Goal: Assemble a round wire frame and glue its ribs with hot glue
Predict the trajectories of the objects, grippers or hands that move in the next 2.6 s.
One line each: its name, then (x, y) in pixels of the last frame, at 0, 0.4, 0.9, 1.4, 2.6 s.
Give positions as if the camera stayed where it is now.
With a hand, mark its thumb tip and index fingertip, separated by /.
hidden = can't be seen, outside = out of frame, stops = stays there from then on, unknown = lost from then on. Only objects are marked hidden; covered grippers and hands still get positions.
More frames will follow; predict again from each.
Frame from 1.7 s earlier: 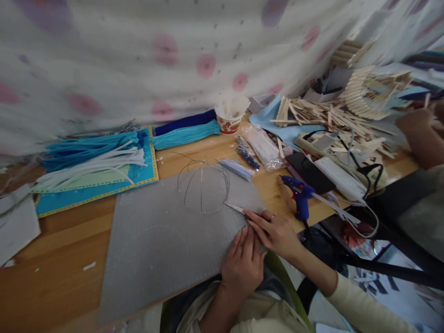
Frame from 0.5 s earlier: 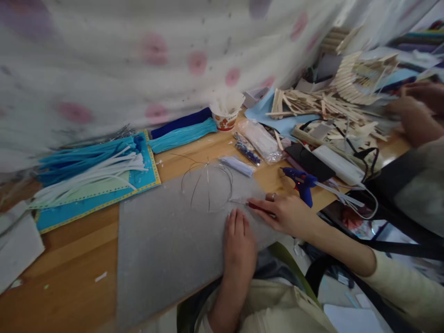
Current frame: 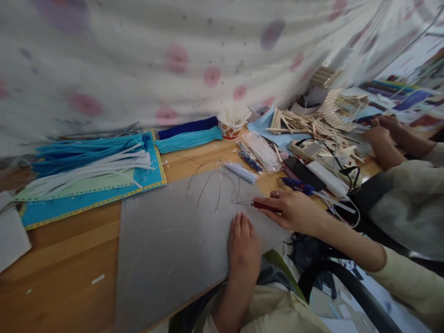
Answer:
red-handled knife: (258, 204) (261, 213) (271, 211) (252, 192) (242, 183)
left hand: (247, 233)/(249, 219) (237, 220)/(235, 209) (233, 205)/(231, 207) (234, 201)/(233, 206) (238, 203)/(234, 201)
right hand: (262, 208)/(253, 202) (266, 218)/(257, 209) (274, 215)/(267, 206) (255, 196)/(250, 189) (245, 185)/(240, 178)

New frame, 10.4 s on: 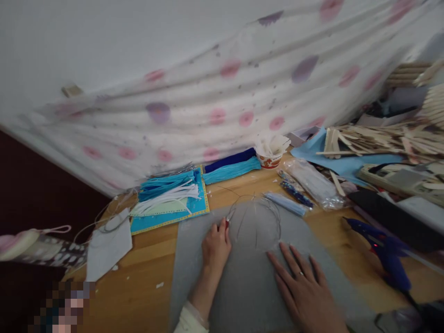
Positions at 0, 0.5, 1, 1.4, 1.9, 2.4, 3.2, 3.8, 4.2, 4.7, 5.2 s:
red-handled knife: (228, 223) (229, 220) (230, 219) (231, 218) (230, 219) (229, 220) (231, 219) (227, 219) (228, 219) (227, 219) (208, 232)
left hand: (223, 228)/(223, 218) (225, 227)/(223, 217) (225, 226)/(223, 216) (225, 226)/(222, 217) (224, 223)/(222, 217) (223, 222)/(223, 217) (224, 224)/(223, 217) (223, 222)/(222, 216) (224, 223)/(223, 216) (223, 221)/(223, 215) (205, 237)/(205, 230)

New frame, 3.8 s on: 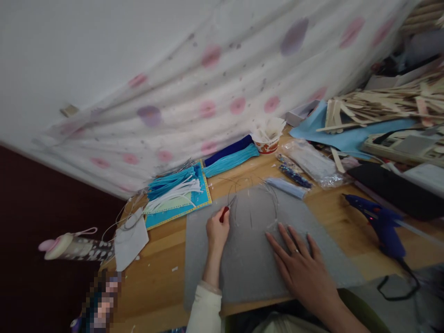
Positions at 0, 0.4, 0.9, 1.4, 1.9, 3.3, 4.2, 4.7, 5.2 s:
round wire frame: (253, 203) (253, 203) (253, 203) (253, 203) (249, 208) (259, 196) (249, 175) (269, 159) (232, 182)
red-handled knife: (226, 210) (227, 210) (225, 210) (210, 223) (200, 227) stops
left hand: (226, 212)/(225, 207) (227, 214)/(226, 207) (226, 212)/(226, 206) (211, 227)/(210, 221) (235, 197)/(232, 196) (235, 195)/(233, 202) (238, 192)/(233, 192) (251, 189)/(243, 204) (237, 212)/(227, 225)
right hand: (279, 254)/(267, 235) (280, 254)/(268, 234) (279, 254)/(267, 234) (279, 254)/(267, 234) (279, 255)/(270, 236) (279, 255)/(269, 231) (269, 254)/(269, 231) (275, 253)/(269, 232) (260, 200)/(264, 173)

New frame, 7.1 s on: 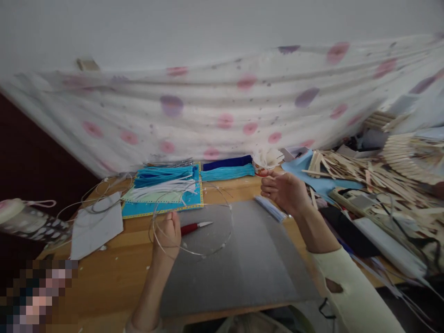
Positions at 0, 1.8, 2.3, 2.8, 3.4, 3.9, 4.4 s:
round wire frame: (192, 222) (203, 231) (220, 261) (230, 256) (211, 256) (190, 230) (202, 226)
left hand: (174, 214)/(179, 222) (184, 219)/(189, 231) (200, 231)/(204, 245) (203, 232)/(204, 246) (187, 231)/(191, 246) (173, 225)/(178, 240) (180, 224)/(186, 239)

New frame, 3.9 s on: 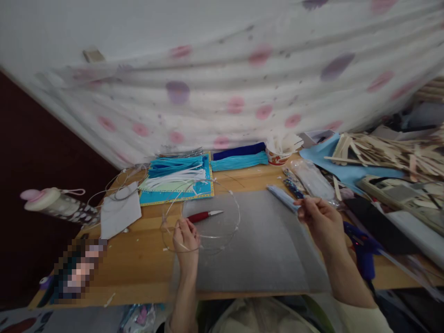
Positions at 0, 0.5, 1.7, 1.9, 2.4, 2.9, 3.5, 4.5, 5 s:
round wire frame: (201, 218) (212, 215) (222, 217) (221, 217) (216, 214) (225, 219) (218, 218) (160, 216) (168, 225)
left hand: (184, 213)/(190, 227) (190, 212)/(197, 227) (200, 212)/(205, 227) (199, 212)/(204, 227) (204, 214)/(208, 228) (214, 218)/(217, 233) (219, 220)/(221, 234) (186, 223)/(185, 236) (187, 228)/(188, 241)
right hand: (305, 199)/(303, 205) (268, 207)/(263, 204) (333, 186)/(326, 200) (296, 206)/(298, 218) (271, 243)/(257, 229) (261, 240)/(266, 255) (302, 216)/(299, 236) (277, 217)/(283, 231) (237, 214)/(238, 211)

